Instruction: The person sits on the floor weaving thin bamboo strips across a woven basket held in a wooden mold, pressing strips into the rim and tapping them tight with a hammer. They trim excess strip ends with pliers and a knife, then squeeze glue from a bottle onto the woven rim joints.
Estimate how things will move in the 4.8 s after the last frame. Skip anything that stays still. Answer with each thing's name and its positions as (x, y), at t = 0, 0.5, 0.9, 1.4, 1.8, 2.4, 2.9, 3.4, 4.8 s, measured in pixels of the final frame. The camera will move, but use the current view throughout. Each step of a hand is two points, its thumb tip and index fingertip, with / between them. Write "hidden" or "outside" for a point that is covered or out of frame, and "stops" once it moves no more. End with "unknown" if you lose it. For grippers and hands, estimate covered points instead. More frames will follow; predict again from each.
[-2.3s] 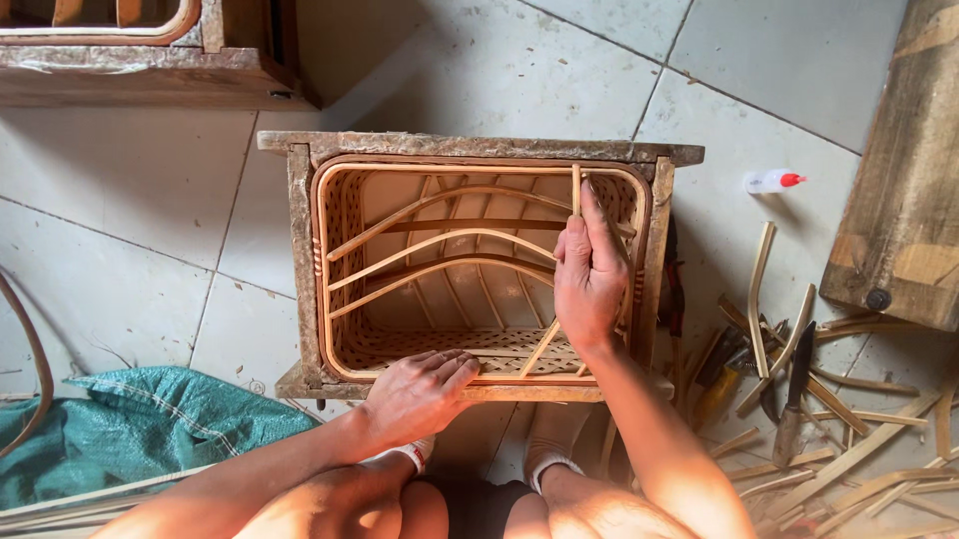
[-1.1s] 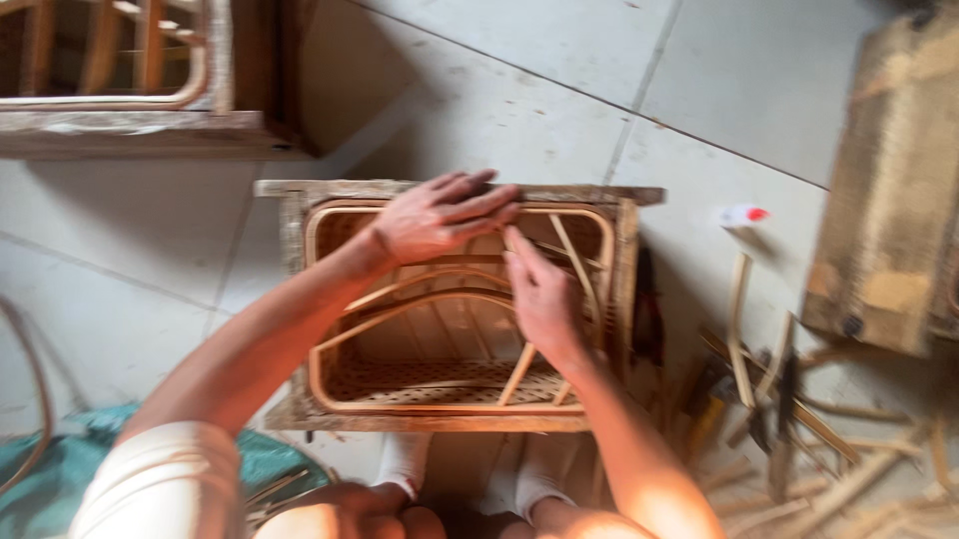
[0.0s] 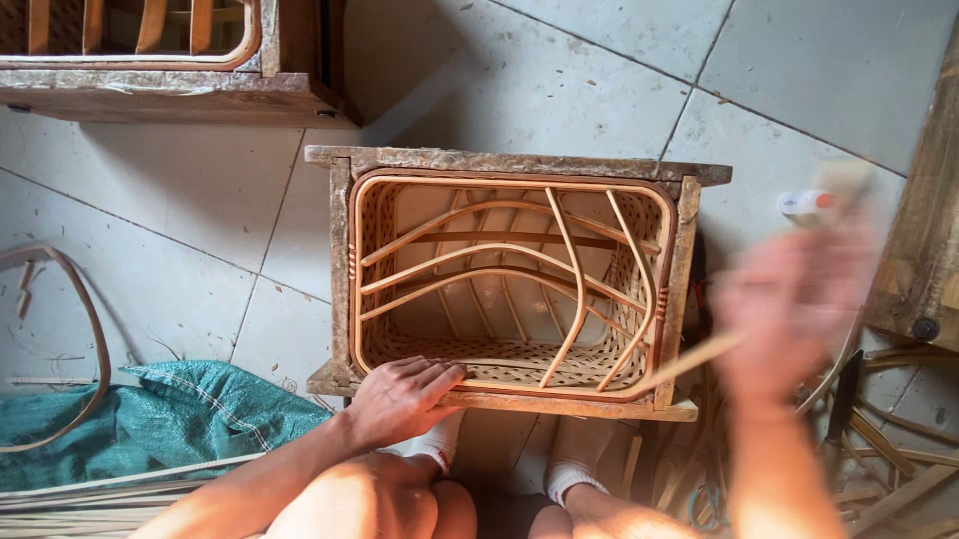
bent bamboo strip: (719, 346) (527, 293) (526, 305) (501, 348) (560, 261) stops
bent bamboo strip: hidden hidden hidden hidden (717, 445) (717, 445) (718, 424) (709, 435) (521, 284)
left hand: (454, 411)/(456, 369) (456, 416)/(460, 368) (470, 213)/(494, 170) (449, 206)/(489, 179) (372, 414)/(374, 360) (383, 413)/(382, 376) (418, 415)/(416, 379) (465, 408)/(463, 365) (467, 406)/(468, 364)
right hand: (782, 231)/(790, 209) (530, 232)/(540, 190) (513, 228)/(519, 197) (484, 261)/(497, 217) (825, 354)/(832, 353) (725, 392)/(719, 381) (732, 387)/(747, 382) (733, 383)/(749, 377) (508, 202)/(515, 165)

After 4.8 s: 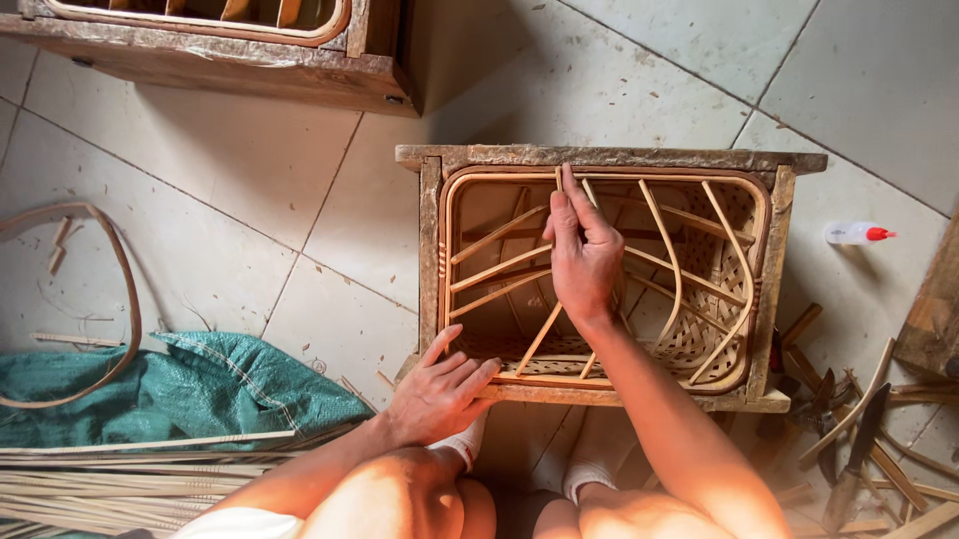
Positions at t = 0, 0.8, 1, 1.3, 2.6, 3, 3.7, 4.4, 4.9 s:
bent bamboo strip: (565, 284) (550, 296) (551, 297) (546, 293) (547, 270) stops
dark metal hammer: hidden hidden hidden hidden (768, 423) (615, 414) (645, 160) (644, 144) (681, 175)
left hand: (489, 401)/(494, 359) (498, 187)/(543, 162) (491, 191)/(538, 166) (480, 194)/(529, 172) (432, 386)/(492, 370) (459, 411)/(508, 368) (489, 98)/(470, 124) (469, 115)/(464, 108) (463, 398)/(465, 356)
right hand: (556, 202)/(565, 166) (529, 214)/(528, 181) (527, 218)/(524, 185) (520, 217)/(520, 186) (747, 453)/(756, 445) (653, 461)/(657, 426) (671, 205)/(665, 205) (670, 179)/(671, 159) (703, 210)/(705, 181)

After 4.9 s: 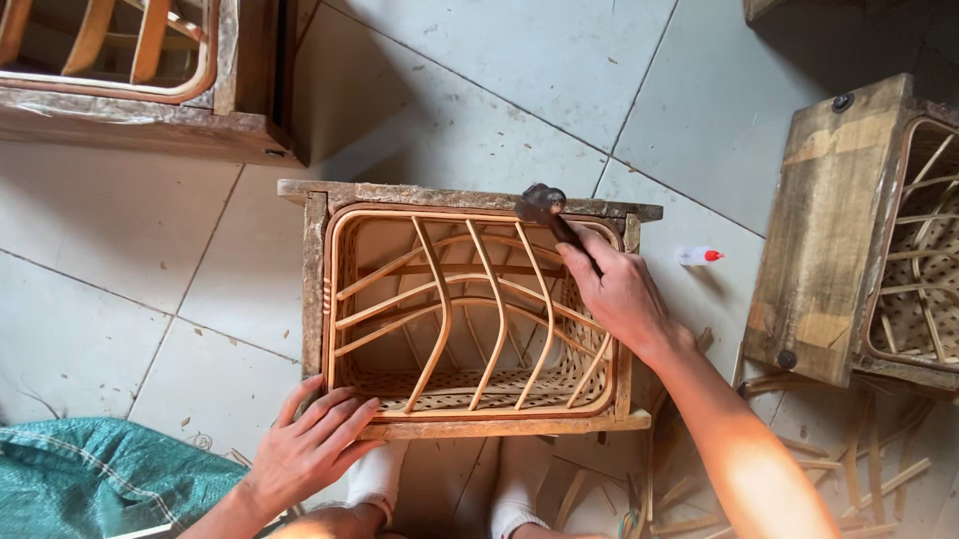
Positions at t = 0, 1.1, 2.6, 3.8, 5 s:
dark metal hammer: (553, 219) (347, 231) (441, 477) (634, 417) hidden
left hand: (375, 445)/(373, 402) (347, 379)/(330, 344) (304, 398)/(291, 359) (354, 447)/(362, 401) (300, 432)/(305, 453)
right hand: (570, 248)/(570, 224) (381, 264)/(372, 239) (484, 495)/(458, 442) (648, 460)/(646, 450) (639, 341)/(656, 314)

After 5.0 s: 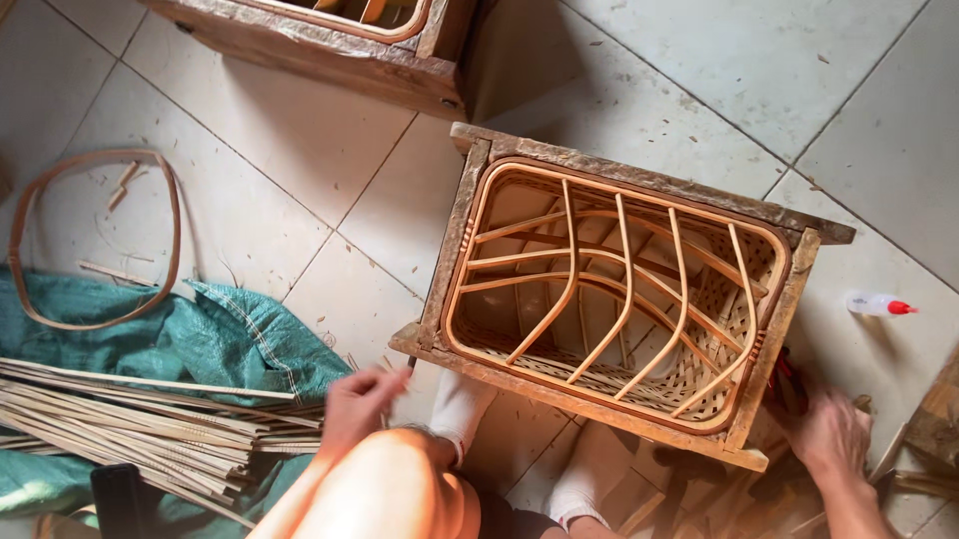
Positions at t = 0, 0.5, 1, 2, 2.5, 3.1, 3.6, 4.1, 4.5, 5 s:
red-handled pliers: (785, 383) (836, 377) (491, 332) (485, 330) (488, 332) (508, 274) (821, 393) (794, 351) (788, 335) (782, 331)
left hand: (403, 365)/(401, 385) (472, 358)/(464, 386) (486, 358)/(490, 369) (436, 332)/(426, 298) (460, 326)/(452, 283) (467, 284)/(463, 245) (509, 217)/(540, 144) (568, 199)/(587, 148) stops
right hand: (768, 393)/(800, 369) (822, 430)/(818, 406) (564, 380)/(540, 333) (545, 386)/(561, 385) (543, 380)/(549, 357) (555, 332)/(580, 332) (806, 435)/(781, 417) (793, 381)/(750, 367) (795, 374)/(754, 362) (791, 360)/(753, 359)

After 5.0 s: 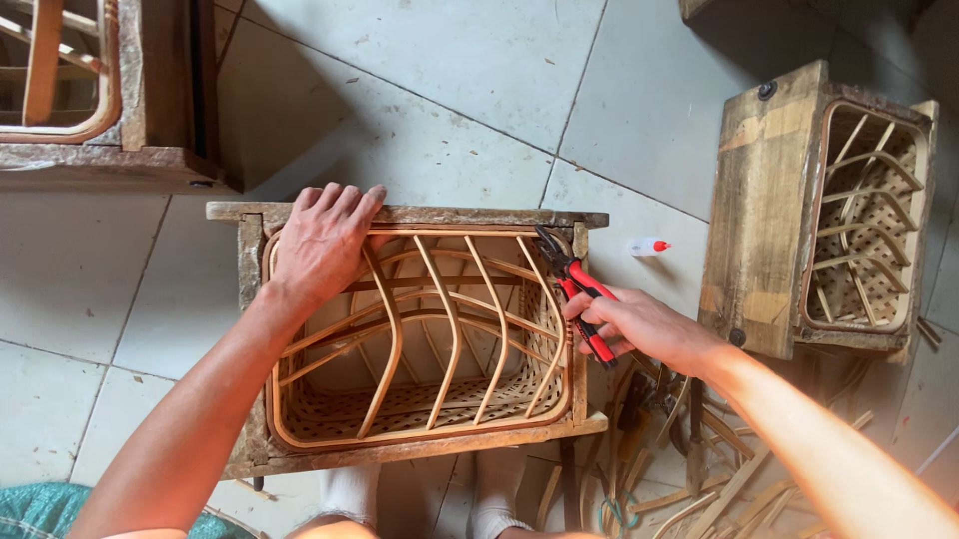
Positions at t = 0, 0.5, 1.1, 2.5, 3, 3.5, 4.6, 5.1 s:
red-handled pliers: (577, 292) (626, 316) (610, 308) stops
glue bottle with red cap: (646, 247) (646, 247) (653, 251) (376, 219) (419, 222) (457, 227) (555, 235) (589, 238)
left hand: (382, 237)/(375, 186) (299, 268)/(294, 213) (277, 406)/(226, 380) (312, 379)/(252, 354) (310, 382)/(252, 357) (309, 385)/(251, 360) (305, 393)/(248, 365) (301, 396)/(243, 371)
right hand: (591, 311)/(570, 319) (623, 347)/(612, 343) (625, 239)/(660, 236) (424, 243)/(410, 199) (459, 246)/(452, 203) (490, 252)/(485, 209) (567, 258)/(570, 218) (592, 261)/(602, 223)

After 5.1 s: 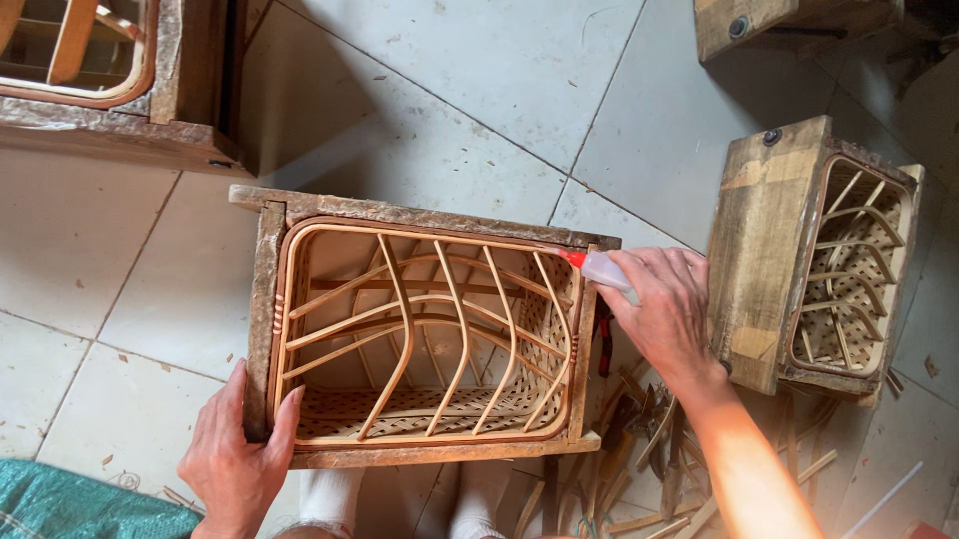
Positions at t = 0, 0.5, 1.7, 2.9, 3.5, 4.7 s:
glue bottle with red cap: (601, 268) (605, 273) (578, 361) (562, 431) (564, 483) (566, 455)
left hand: (294, 393)/(238, 363) (288, 394)/(235, 366) (280, 394)/(226, 374) (274, 398)/(226, 378) (274, 395)/(226, 375) (325, 455)/(309, 422)
right hand: (595, 288)/(609, 253) (606, 291)/(617, 260) (587, 367)/(572, 371) (564, 439)/(556, 447) (562, 487)/(558, 496) (578, 474)/(581, 438)

